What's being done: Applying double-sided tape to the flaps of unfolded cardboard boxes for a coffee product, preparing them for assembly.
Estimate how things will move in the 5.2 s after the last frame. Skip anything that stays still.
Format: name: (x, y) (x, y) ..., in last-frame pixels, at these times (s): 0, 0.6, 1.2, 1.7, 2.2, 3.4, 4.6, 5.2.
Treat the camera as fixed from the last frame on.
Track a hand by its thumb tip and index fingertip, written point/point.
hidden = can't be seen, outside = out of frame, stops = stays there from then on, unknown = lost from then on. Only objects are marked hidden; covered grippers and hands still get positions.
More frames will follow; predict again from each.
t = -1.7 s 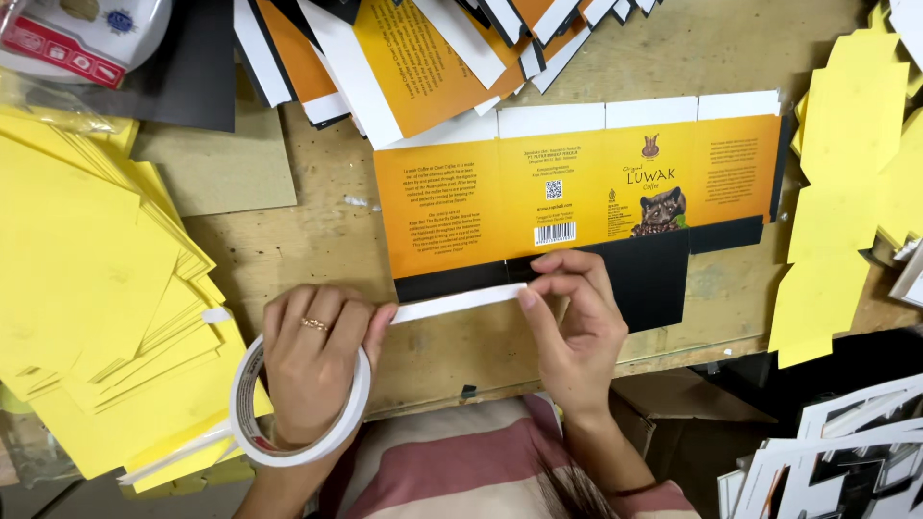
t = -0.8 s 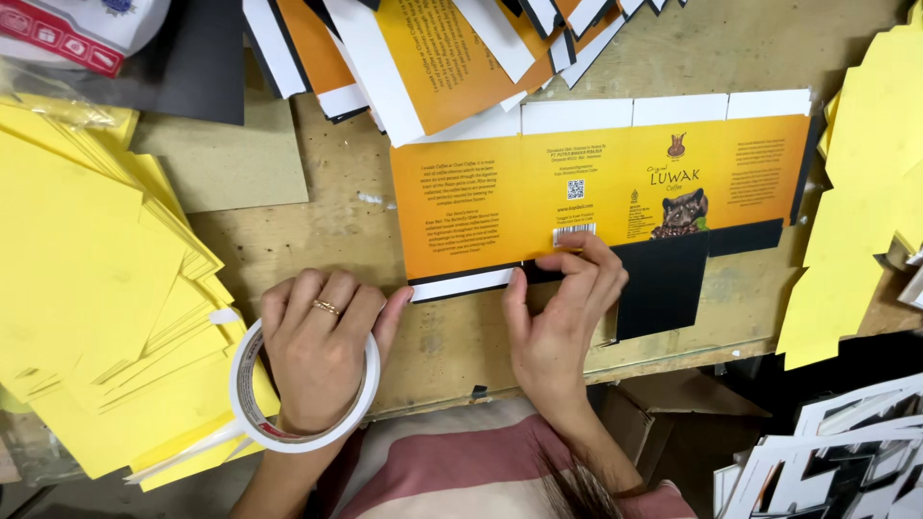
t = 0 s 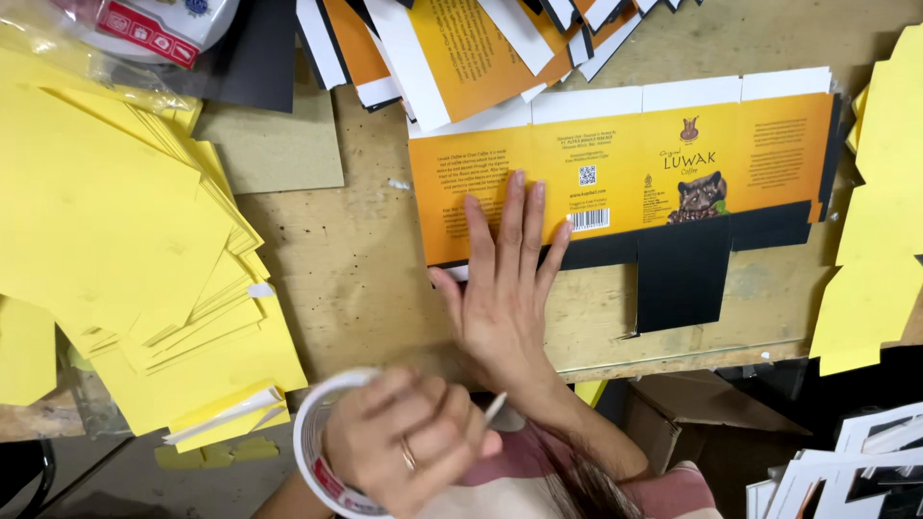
white double-sided tape roll: (361, 444) (450, 400) (525, 333) (450, 319) (455, 319) (496, 393) (753, 267) (692, 261)
left hand: (506, 446)/(467, 426) (542, 378)/(521, 372) (580, 311)/(596, 266) (564, 261)/(520, 282) (556, 250)/(520, 275) (638, 399)/(602, 376) (835, 229)/(849, 190) (763, 210)/(737, 227)
right hand: (433, 270)/(481, 198) (567, 356)/(561, 359) (646, 319)/(645, 318) (652, 242)/(647, 248) (643, 242)/(644, 247) (626, 300)/(612, 275) (909, 233)/(902, 239) (830, 204)/(829, 209)

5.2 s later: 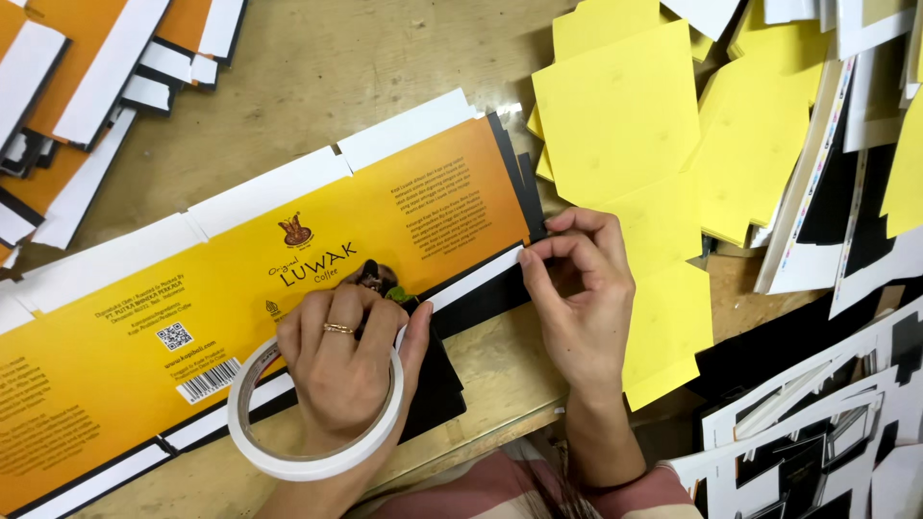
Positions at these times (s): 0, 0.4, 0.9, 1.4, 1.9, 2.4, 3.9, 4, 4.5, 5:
white double-sided tape roll: (316, 404) (323, 396) (333, 392) (336, 503) outside outside (220, 507) (228, 499) (237, 489) (241, 489)
flat orange Luwak coffee box: (238, 317) (238, 317) (238, 317) (233, 316) (212, 398) (202, 124) (235, 163) stops
left hand: (426, 292)/(398, 323) (422, 287)/(395, 315) (405, 302)/(396, 314) (435, 440)/(425, 451) outside outside (328, 366)/(292, 400) (325, 360)/(291, 391) (327, 348)/(295, 389) (317, 356)/(293, 388)
right hand: (525, 251)/(526, 256) (520, 246)/(536, 262) (429, 288)/(481, 219) (420, 250)/(431, 152) (452, 267)/(454, 240) (394, 250)/(381, 216) (444, 314)/(442, 326) (443, 305)/(443, 315) (438, 296)/(444, 304) (434, 299)/(445, 313)

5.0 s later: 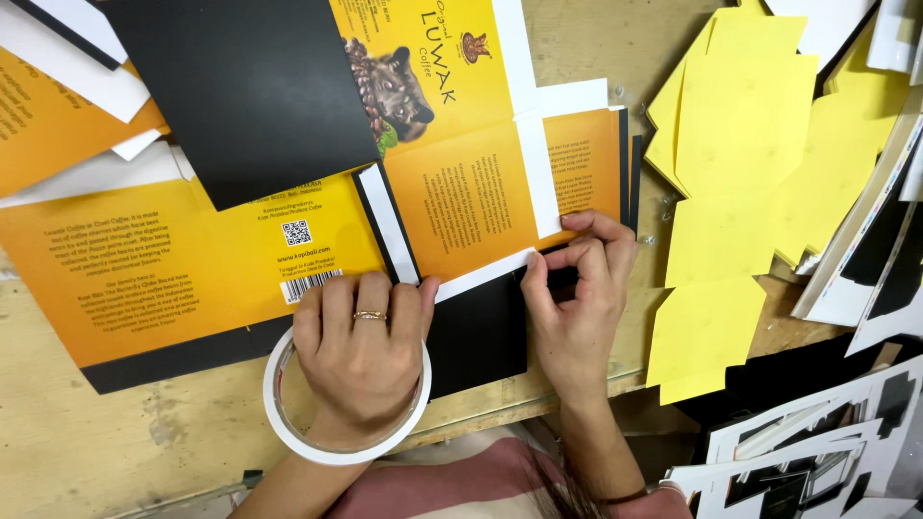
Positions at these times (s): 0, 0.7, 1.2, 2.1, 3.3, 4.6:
white double-sided tape roll: (346, 391) (345, 381) (306, 457) (236, 499) outside outside
flat orange Luwak coffee box: (421, 79) (421, 79) (414, 73) outside outside hidden
left hand: (439, 279)/(399, 309) (414, 287)/(402, 313) (426, 394)/(414, 312) (335, 466)/(368, 439) outside outside
right hand: (537, 254)/(548, 268) (433, 275)/(495, 202) (550, 259)/(571, 192) (390, 322)/(413, 204) unknown

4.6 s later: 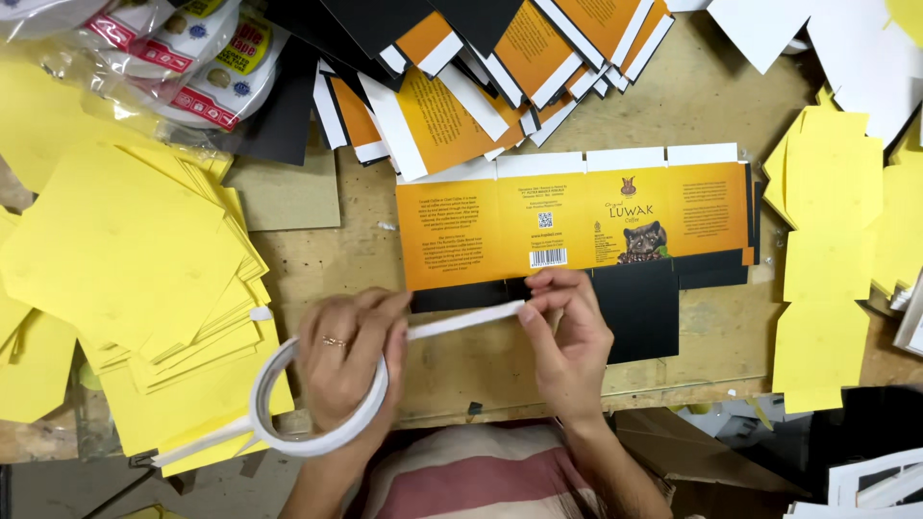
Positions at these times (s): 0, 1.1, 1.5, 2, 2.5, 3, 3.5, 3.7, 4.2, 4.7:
white double-sided tape roll: (319, 395) (316, 368) (321, 366) (341, 469) (396, 427) (479, 349) (422, 348) stops
left hand: (402, 330)/(420, 304) (409, 290)/(378, 312) (400, 292)/(383, 316) (463, 417)/(439, 416) (481, 381)/(475, 380) (447, 343)/(497, 284) (519, 291)/(485, 300) (510, 284)/(489, 301) (501, 287)/(485, 304) (499, 276)/(483, 299)
right hand: (518, 311)/(517, 310) (505, 289)/(522, 296) (411, 293)/(438, 238) (419, 299)/(438, 237) (502, 376)/(499, 380) (607, 304)/(600, 310) (597, 269)/(593, 273) (587, 266)/(589, 265) (581, 265)/(604, 271) (506, 277)/(553, 225)

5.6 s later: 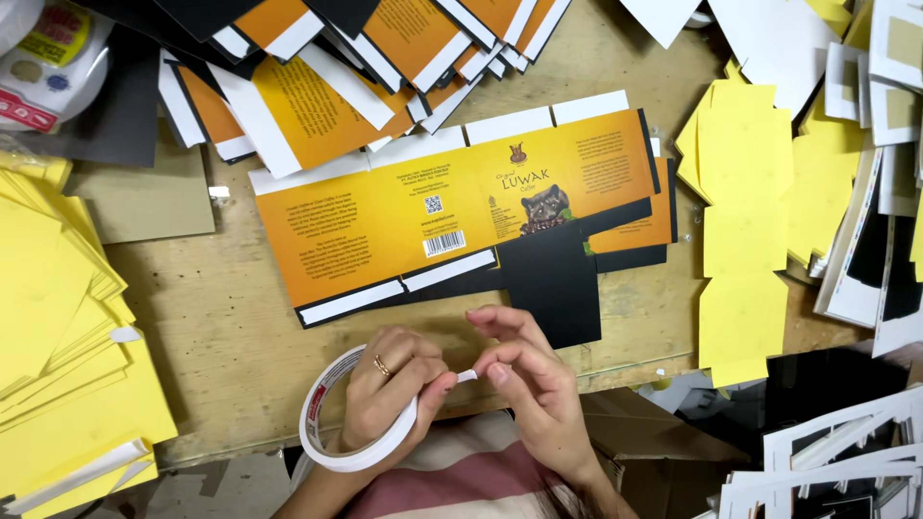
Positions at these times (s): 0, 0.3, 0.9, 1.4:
white double-sided tape roll: (359, 408) (395, 407) (442, 354) (417, 393)
flat orange Luwak coffee box: (464, 203) (464, 203) (468, 200) (446, 239)
left hand: (456, 375)/(442, 385) (488, 367)/(472, 371) (497, 296)/(491, 303) (494, 347)/(485, 341)
right hand: (488, 365)/(471, 377) (508, 369)/(503, 372) (517, 322)/(513, 325) (509, 361)/(507, 364)

